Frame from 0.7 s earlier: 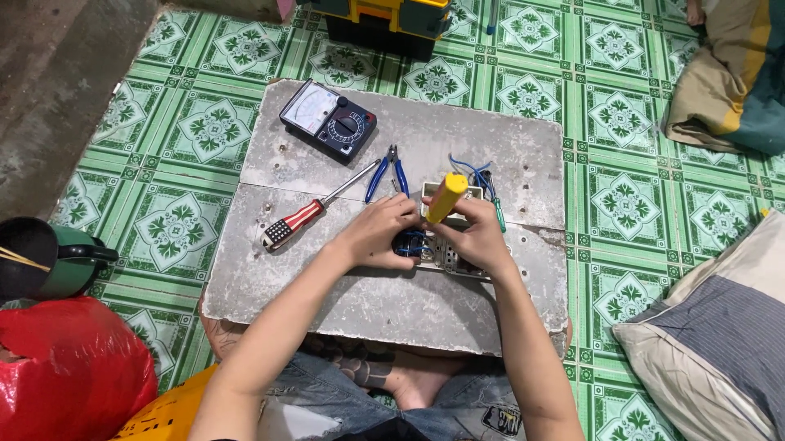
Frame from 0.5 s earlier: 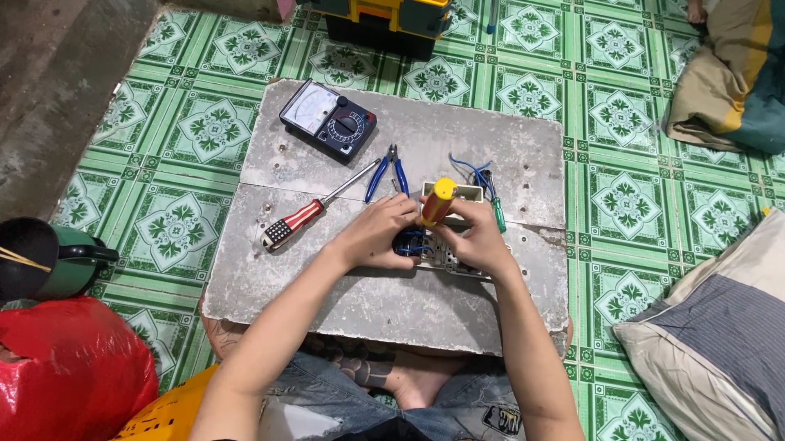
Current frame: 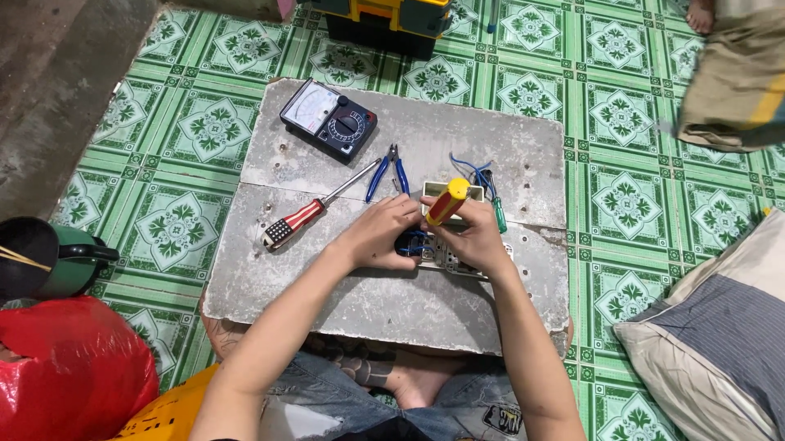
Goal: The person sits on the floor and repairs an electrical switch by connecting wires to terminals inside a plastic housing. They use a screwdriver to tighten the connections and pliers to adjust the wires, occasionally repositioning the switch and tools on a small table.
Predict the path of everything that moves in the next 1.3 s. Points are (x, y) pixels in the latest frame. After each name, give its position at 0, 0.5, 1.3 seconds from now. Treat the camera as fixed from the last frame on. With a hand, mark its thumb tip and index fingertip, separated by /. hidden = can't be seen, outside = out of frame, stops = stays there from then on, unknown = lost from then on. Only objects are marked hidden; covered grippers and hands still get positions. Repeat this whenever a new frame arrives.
right hand: (424, 224)/(424, 211) (429, 223)/(437, 195) (431, 223)/(441, 193)

